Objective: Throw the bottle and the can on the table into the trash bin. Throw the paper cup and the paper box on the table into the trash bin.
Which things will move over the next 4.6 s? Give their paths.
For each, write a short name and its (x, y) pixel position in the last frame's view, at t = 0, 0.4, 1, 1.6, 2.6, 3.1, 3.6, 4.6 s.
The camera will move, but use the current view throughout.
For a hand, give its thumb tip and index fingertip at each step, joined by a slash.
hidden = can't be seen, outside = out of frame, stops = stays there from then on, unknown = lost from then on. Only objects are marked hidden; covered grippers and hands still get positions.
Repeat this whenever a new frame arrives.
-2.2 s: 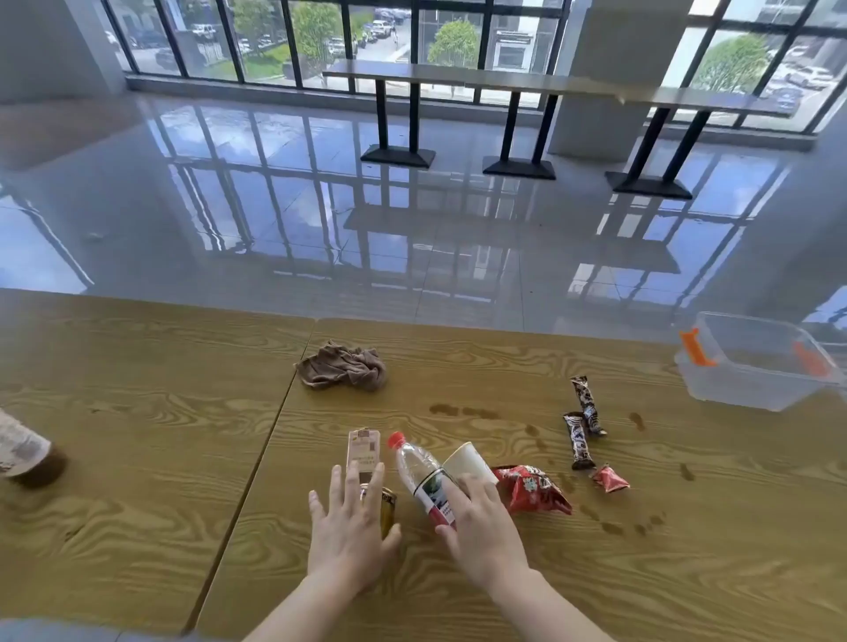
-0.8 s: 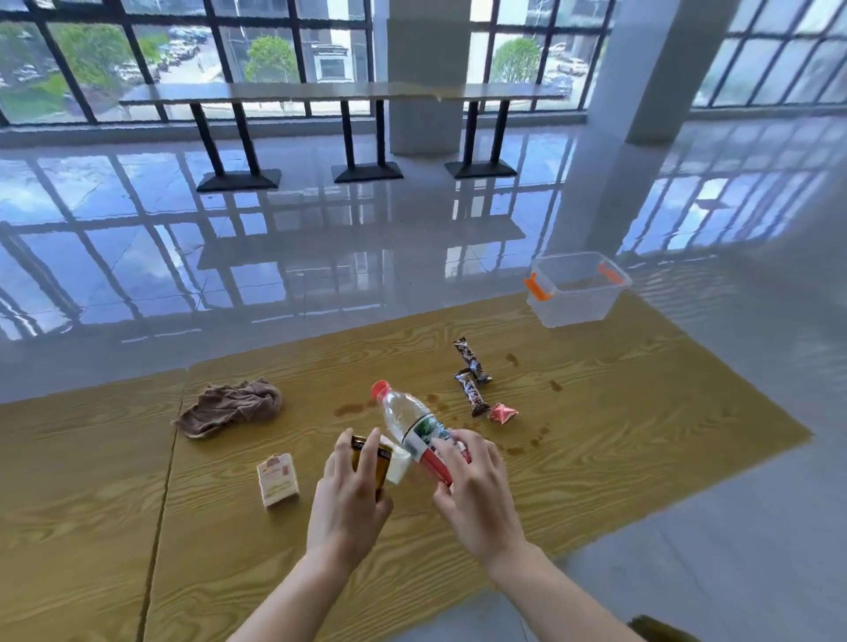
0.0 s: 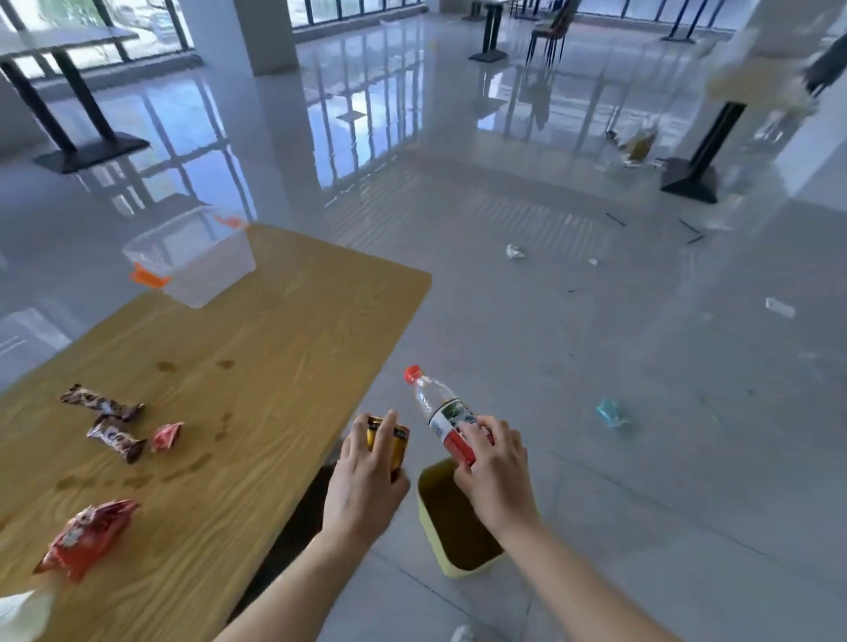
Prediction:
clear water bottle with red cap: (447, 416) (481, 426) (479, 518) (475, 546) (460, 512) stops
yellow drink can: (389, 443) (423, 455) (436, 517) (446, 529) (438, 508) stops
left hand: (408, 471)/(391, 409) (456, 450)/(438, 405) (456, 504)/(445, 468) (465, 514)/(458, 487) (457, 484)/(453, 461) (455, 461)/(443, 427) (350, 464)/(329, 424) outside
right hand: (462, 471)/(461, 433) (502, 451)/(503, 422) (484, 511)/(491, 491) (475, 515)/(483, 504) (487, 493)/(486, 480) (488, 468)/(490, 453) (421, 444)/(422, 421) outside

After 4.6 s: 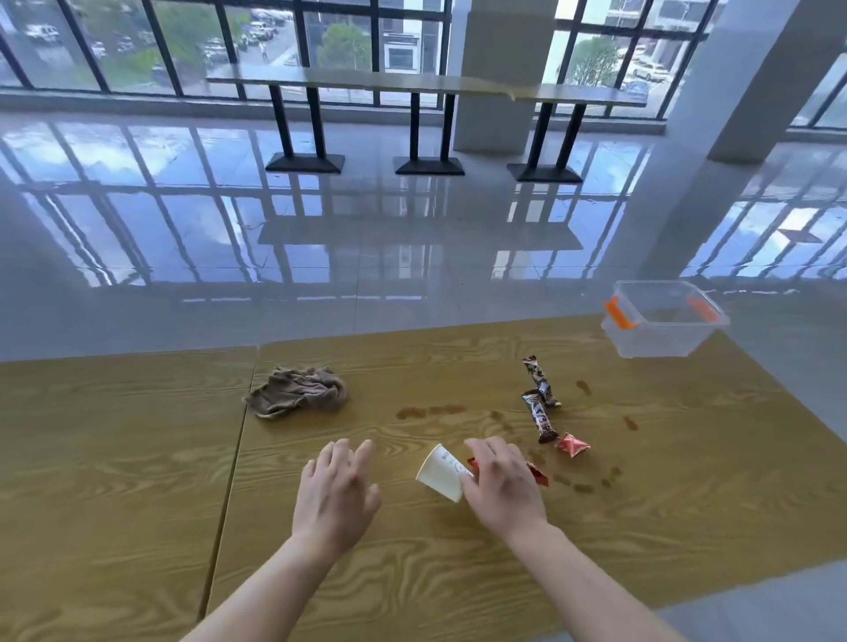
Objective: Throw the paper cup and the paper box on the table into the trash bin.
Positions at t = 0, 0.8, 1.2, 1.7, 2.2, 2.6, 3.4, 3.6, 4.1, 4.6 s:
small paper box: hidden hidden (369, 423) (497, 418) (730, 546) outside outside outside hidden hidden
white paper cup: (445, 473) (426, 474) (433, 453) (538, 464) (746, 617) outside outside outside outside outside
left hand: (372, 494)/(364, 451) (355, 475)/(348, 446) (385, 443)/(382, 418) (517, 452)/(511, 422) (734, 601)/(747, 571) outside outside outside outside outside
right hand: (466, 471)/(467, 444) (429, 462)/(421, 431) (433, 443)/(432, 413) (537, 471)/(554, 455) outside/(821, 636) outside outside outside outside outside

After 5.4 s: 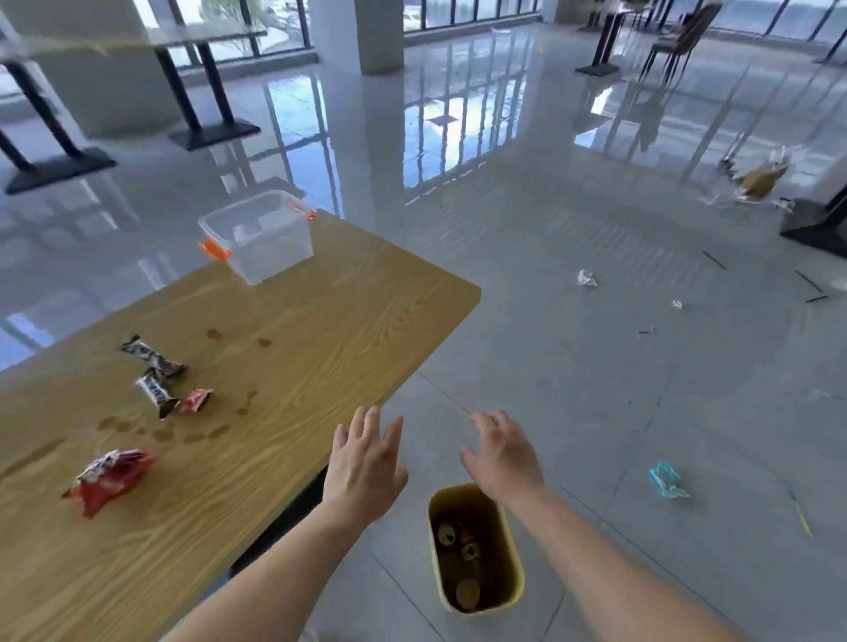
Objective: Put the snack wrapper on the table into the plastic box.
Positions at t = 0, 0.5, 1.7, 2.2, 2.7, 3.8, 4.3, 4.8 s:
clear plastic box with orange latches: (259, 236) (259, 236) (259, 236) (257, 228) (260, 237) (43, 294) outside outside
left hand: (405, 460)/(398, 412) (238, 443)/(216, 387) (181, 276)/(159, 251) (218, 222)/(205, 227) (223, 233)/(207, 227) outside outside outside
right hand: (460, 445)/(474, 421) (315, 396)/(325, 363) (253, 250)/(267, 233) (288, 206)/(281, 186) (300, 204)/(296, 200) (85, 233)/(68, 214) outside outside

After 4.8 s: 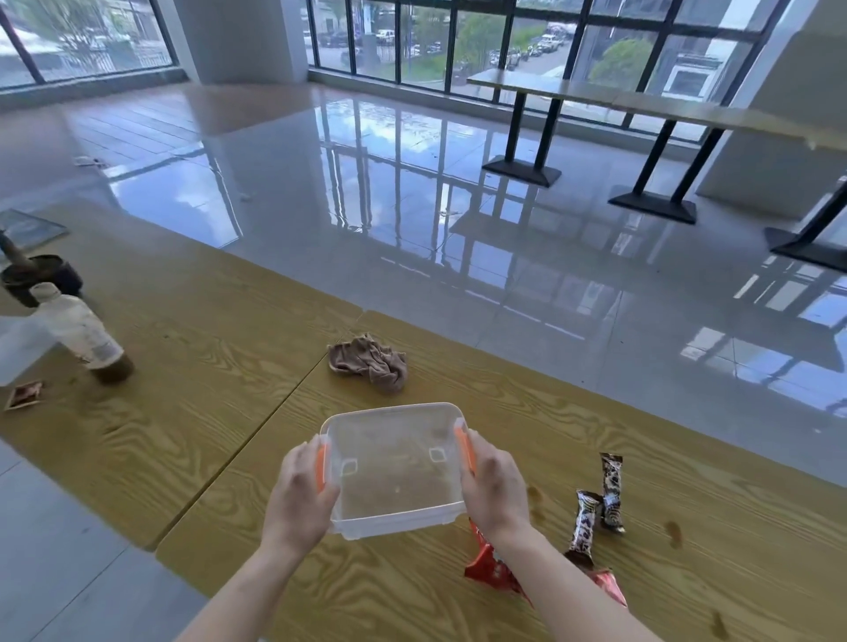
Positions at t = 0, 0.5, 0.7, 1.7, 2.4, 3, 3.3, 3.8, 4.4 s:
large red snack wrapper: (490, 564) (490, 564) (490, 564) (517, 567) (528, 509) (408, 452) (391, 466) (401, 472) (392, 480)
small red snack wrapper: (609, 586) (609, 586) (609, 586) (595, 581) (599, 512) (475, 442) (435, 450) (429, 483) (429, 483)
left hand: (334, 475)/(322, 436) (378, 489)/(371, 438) (444, 503)/(450, 453) (513, 583)/(532, 550) (530, 531)/(550, 489) (402, 477)/(414, 431) (389, 481)/(397, 443) (404, 476)/(403, 439) (520, 487)/(529, 445)
right hand: (459, 444)/(457, 439) (511, 472)/(524, 442) (574, 498)/(581, 473) (606, 588)/(608, 579) (609, 521)/(607, 511) (481, 451)/(475, 437) (438, 445)/(439, 446) (446, 455)/(437, 432) (556, 480)/(553, 456)

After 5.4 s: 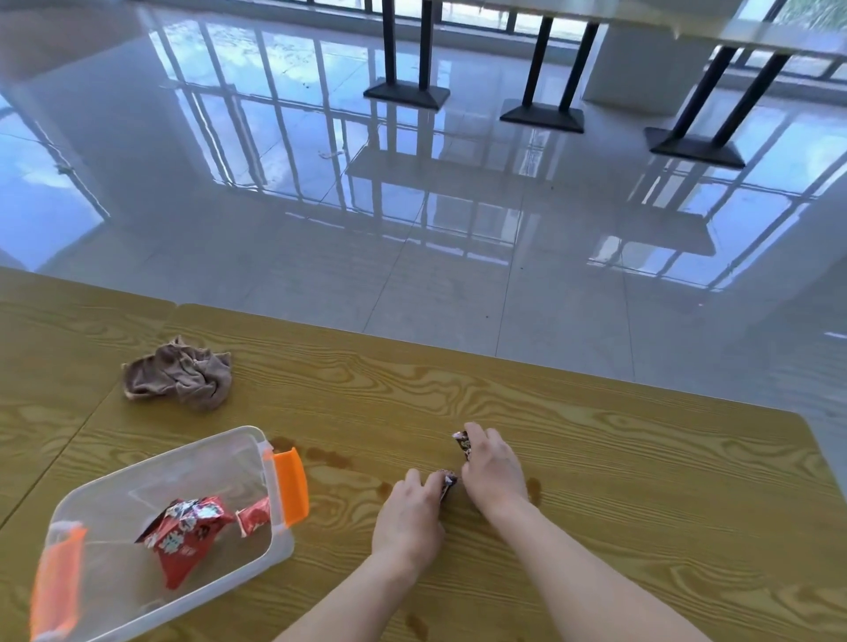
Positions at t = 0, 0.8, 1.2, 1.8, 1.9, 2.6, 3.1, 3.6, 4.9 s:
clear plastic box with orange latches: (165, 540) (165, 540) (165, 540) (165, 540) (165, 540) (176, 537) (187, 527) (269, 485) (695, 453)
dark snack bar wrapper: (446, 486) (306, 465) (78, 545) (85, 543) (105, 563) (718, 410) stops
dark snack bar wrapper: (463, 442) (442, 426) (288, 430) (251, 438) (253, 463) (736, 442) stops
left hand: (425, 511)/(445, 471) (300, 496)/(320, 435) (119, 568)/(126, 498) (113, 568)/(129, 506) (122, 578)/(127, 521) (60, 588)/(38, 524) (55, 583)/(52, 532) (160, 510)/(153, 473) (645, 421)/(652, 418)
right hand: (474, 463)/(463, 437) (436, 452)/(423, 421) (234, 475)/(215, 429) (179, 492)/(155, 445) (180, 504)/(163, 452) (271, 492)/(240, 463) (270, 490)/(258, 447) (349, 461)/(347, 433) (830, 470)/(816, 466)

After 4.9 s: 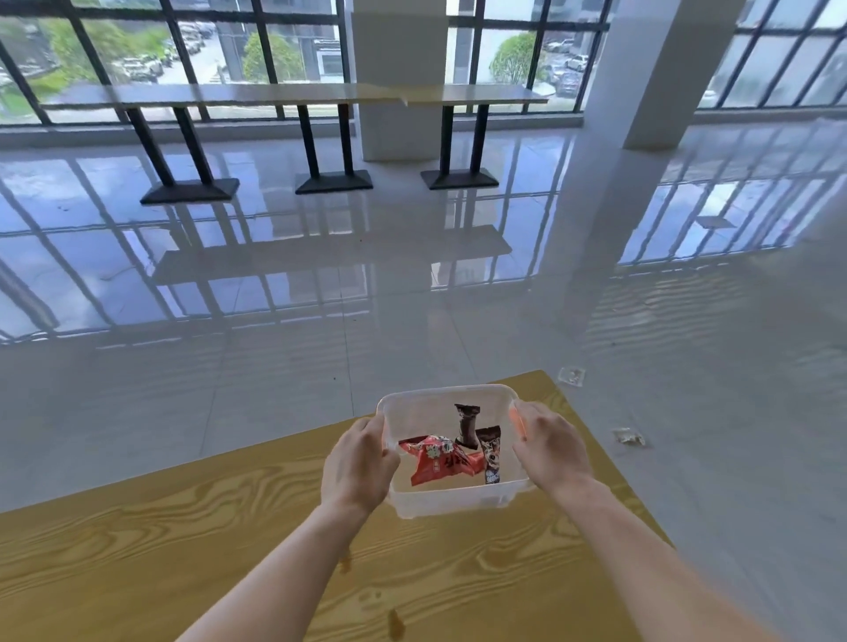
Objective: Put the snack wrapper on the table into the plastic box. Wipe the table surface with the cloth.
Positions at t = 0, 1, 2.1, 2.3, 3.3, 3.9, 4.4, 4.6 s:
clear plastic box with orange latches: (450, 449) (462, 415) (474, 411) stops
left hand: (385, 447)/(387, 442) (419, 407)/(407, 375) outside outside outside outside outside outside
right hand: (521, 419)/(518, 419) (518, 391)/(515, 369) (69, 584)/(88, 500) outside outside outside outside outside

